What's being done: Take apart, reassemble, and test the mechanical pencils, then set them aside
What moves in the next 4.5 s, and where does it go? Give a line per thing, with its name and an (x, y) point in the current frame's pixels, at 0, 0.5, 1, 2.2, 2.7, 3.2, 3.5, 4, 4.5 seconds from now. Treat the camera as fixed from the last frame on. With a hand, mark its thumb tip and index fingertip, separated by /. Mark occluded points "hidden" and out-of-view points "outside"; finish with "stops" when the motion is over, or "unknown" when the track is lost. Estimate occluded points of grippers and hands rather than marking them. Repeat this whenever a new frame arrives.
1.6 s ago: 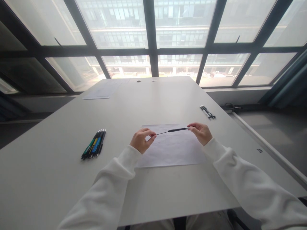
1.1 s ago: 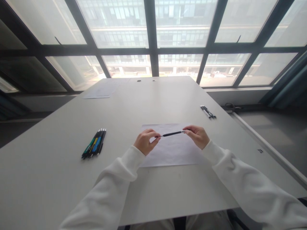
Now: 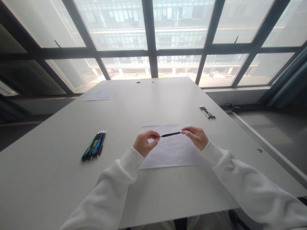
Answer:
right hand: (184, 132)/(182, 131) (184, 132)/(182, 132) (183, 135)/(180, 131) (182, 135)/(180, 133) (182, 136)/(182, 131) (183, 133)/(183, 137) (183, 134)/(181, 131) (183, 134)/(182, 133) (183, 135)/(181, 129)

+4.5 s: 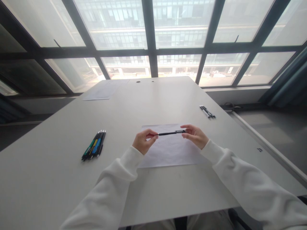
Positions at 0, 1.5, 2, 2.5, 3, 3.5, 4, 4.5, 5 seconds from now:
black mechanical pencil: (171, 133) (171, 134) (171, 133) (171, 133) (171, 134) (171, 134) (171, 132) (178, 134) (187, 139)
left hand: (158, 137)/(157, 136) (158, 138)/(158, 136) (158, 137)/(157, 136) (158, 137)/(157, 136) (158, 137)/(157, 136) (158, 139)/(157, 138) (158, 139)/(158, 138) (164, 141)/(165, 141) (166, 157)/(163, 139)
right hand: (183, 134)/(181, 129) (183, 132)/(182, 134) (182, 135)/(181, 131) (182, 135)/(181, 129) (183, 131)/(183, 138) (183, 133)/(182, 136) (187, 128)/(184, 129) (184, 131)/(178, 131) (178, 140)/(178, 141)

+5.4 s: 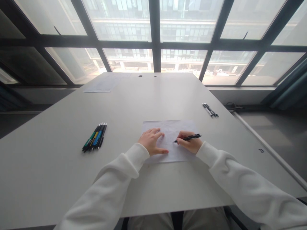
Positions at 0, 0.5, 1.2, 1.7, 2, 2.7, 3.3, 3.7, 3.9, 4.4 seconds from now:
black mechanical pencil: (188, 138) (191, 133) (178, 129) (176, 135) (179, 133) (206, 109) (205, 108) (204, 108) (205, 108) (205, 110)
left hand: (167, 153)/(165, 135) (168, 146)/(168, 133) (164, 135)/(165, 134) (163, 135)/(164, 134) (162, 135)/(164, 128) (160, 133)/(160, 131) (159, 133)/(160, 132) (159, 133)/(159, 132) (159, 133)/(160, 133) (112, 126)/(112, 124)
right hand: (178, 140)/(178, 143) (181, 133)/(183, 134) (192, 124)/(180, 127) (183, 138)/(178, 136) (184, 137)/(181, 136) (205, 111)/(208, 111) (206, 110)/(208, 110) (206, 109)/(208, 110) (206, 108)/(207, 108) (193, 129)/(192, 130)

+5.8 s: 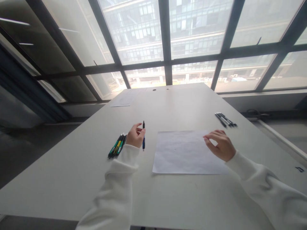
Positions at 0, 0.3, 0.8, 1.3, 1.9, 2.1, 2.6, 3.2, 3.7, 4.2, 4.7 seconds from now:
blue mechanical pencil: (143, 136) (172, 140) (187, 140) (191, 137) (187, 138) stops
left hand: (145, 129)/(142, 124) (169, 135)/(164, 127) (176, 137)/(173, 135) (174, 139)/(172, 138) (176, 141)/(175, 139) (175, 141)/(174, 138) (174, 140)/(172, 138) stops
right hand: (206, 140)/(205, 140) (200, 144)/(196, 142) (194, 146)/(190, 142) (202, 137)/(199, 133) (202, 137)/(198, 135) (202, 137)/(198, 136) (201, 138)/(198, 136) (203, 136)/(199, 136) (202, 137)/(199, 136) stops

